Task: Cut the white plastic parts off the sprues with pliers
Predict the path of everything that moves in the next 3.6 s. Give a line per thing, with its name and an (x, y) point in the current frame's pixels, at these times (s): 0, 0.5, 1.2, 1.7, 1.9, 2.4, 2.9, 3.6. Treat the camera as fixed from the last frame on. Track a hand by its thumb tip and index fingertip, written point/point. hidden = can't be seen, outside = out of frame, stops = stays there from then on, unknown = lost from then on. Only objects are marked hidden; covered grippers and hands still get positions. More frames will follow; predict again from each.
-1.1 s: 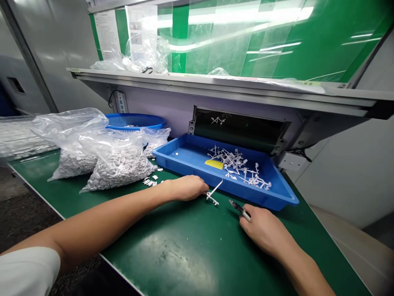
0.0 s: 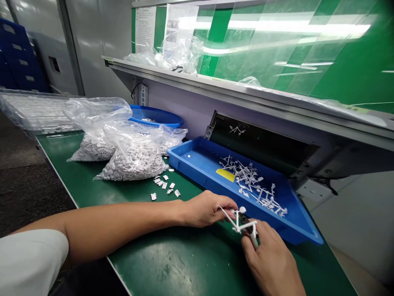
cutting pliers: (249, 228) (248, 229) (248, 226) (261, 232) (266, 235) (249, 231) (252, 225) (253, 224)
white plastic sprue: (238, 222) (241, 224) (242, 229) (253, 231) (257, 232) (246, 235) (249, 205) (246, 197)
left hand: (234, 216)/(238, 214) (235, 219)/(239, 217) (235, 217)/(238, 215) (160, 131)/(160, 126) (215, 175)/(221, 171) (250, 221)/(252, 222) (246, 208)/(241, 209) (244, 208)/(242, 209)
right hand: (248, 235)/(246, 231) (247, 236)/(245, 232) (251, 235)/(253, 248) unknown

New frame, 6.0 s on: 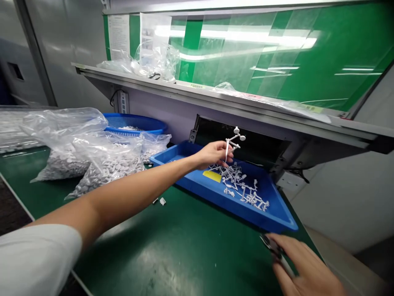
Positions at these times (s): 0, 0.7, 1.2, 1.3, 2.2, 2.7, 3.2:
cutting pliers: hidden (228, 230) (228, 232) (225, 236) (237, 236) (244, 228) (239, 235)
white plastic sprue: (231, 142) (221, 207) (222, 210) (221, 210) (225, 294) (221, 221) (216, 234)
left hand: (228, 151)/(229, 153) (211, 216)/(219, 217) (213, 221)/(220, 222) (214, 223)/(219, 227) outside/(222, 269) (229, 207)/(229, 210) (224, 221)/(226, 221)

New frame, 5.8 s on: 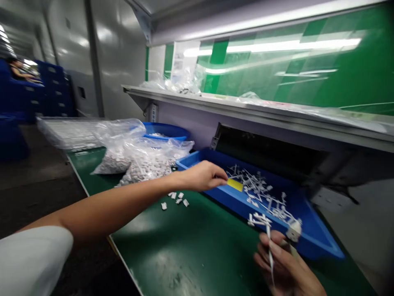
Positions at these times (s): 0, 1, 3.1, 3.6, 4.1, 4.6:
cutting pliers: hidden (300, 255) (250, 251) (255, 272) outside (314, 246)
white plastic sprue: hidden (258, 214) (212, 209) (375, 278) hidden hidden
left hand: (225, 181)/(229, 179) (252, 219)/(252, 221) (193, 184)/(198, 184) (343, 268)/(329, 253) (280, 203)/(276, 204) (277, 231)/(275, 229)

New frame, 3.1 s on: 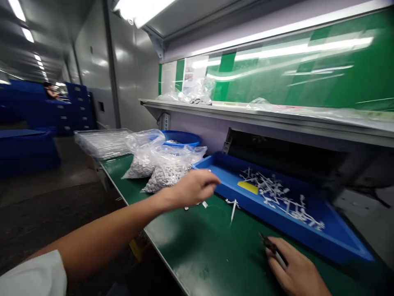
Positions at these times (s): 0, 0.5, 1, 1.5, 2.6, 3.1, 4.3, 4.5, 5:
cutting pliers: (272, 247) (278, 264) (291, 293) (336, 241) (286, 246) (286, 249) (287, 250) (281, 248) (284, 243)
white plastic sprue: (234, 206) outside hidden hidden hidden hidden hidden hidden hidden
white plastic sprue: hidden hidden hidden (297, 231) (287, 221) (289, 226) (289, 227) (280, 220) (274, 226)
small white rectangular plastic part: hidden hidden hidden hidden (270, 227) (271, 230) (272, 232) (272, 233) (271, 237)
left hand: (216, 185)/(219, 185) (366, 261)/(352, 249) (299, 204)/(295, 205) (297, 225)/(295, 225) (272, 234)/(274, 230) (273, 235)/(277, 232) (273, 238)/(277, 234) (272, 237)/(275, 235) (271, 241)/(263, 243)
right hand: (270, 256)/(265, 245) (291, 285)/(282, 274) (292, 286)/(274, 267) (316, 233)/(311, 229) (287, 253)/(279, 241) (289, 253)/(281, 239) (288, 253)/(282, 243) (282, 253)/(277, 254) (275, 241)/(275, 247)

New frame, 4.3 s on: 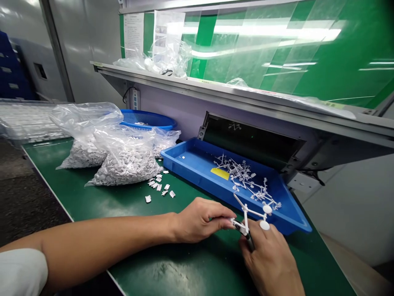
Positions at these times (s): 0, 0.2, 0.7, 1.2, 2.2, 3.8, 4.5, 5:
cutting pliers: (246, 234) (240, 231) (244, 229) (256, 231) (259, 239) hidden (254, 224) (247, 231)
white plastic sprue: (249, 215) (242, 207) (236, 212) (238, 217) (241, 213) (228, 232) (236, 216) (234, 228)
small white rectangular plastic part: (233, 221) (232, 222) (232, 223) (226, 221) hidden (190, 215) stops
left hand: (233, 227)/(238, 222) (232, 225)/(235, 222) (232, 228)/(225, 229) (231, 232)/(221, 227) (233, 210)/(228, 210) (143, 131)/(147, 128) (242, 205)/(239, 202) (240, 216)/(239, 213)
right hand: (246, 236)/(242, 227) (241, 236)/(236, 237) (235, 228)/(235, 233) (247, 228)/(247, 233) (261, 248)/(255, 251) unknown

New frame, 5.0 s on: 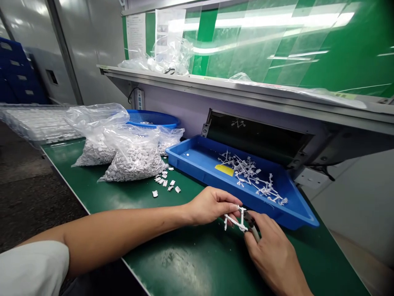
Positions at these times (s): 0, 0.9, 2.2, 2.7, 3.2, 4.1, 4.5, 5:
cutting pliers: (252, 224) (252, 225) hidden hidden (345, 230) (243, 219) (243, 220) (240, 223)
white plastic sprue: hidden hidden hidden hidden hidden (240, 193) (242, 197) (214, 184)
left hand: (244, 208)/(243, 206) (245, 210)/(245, 207) (178, 123)/(180, 122) (232, 151)/(228, 149) unknown

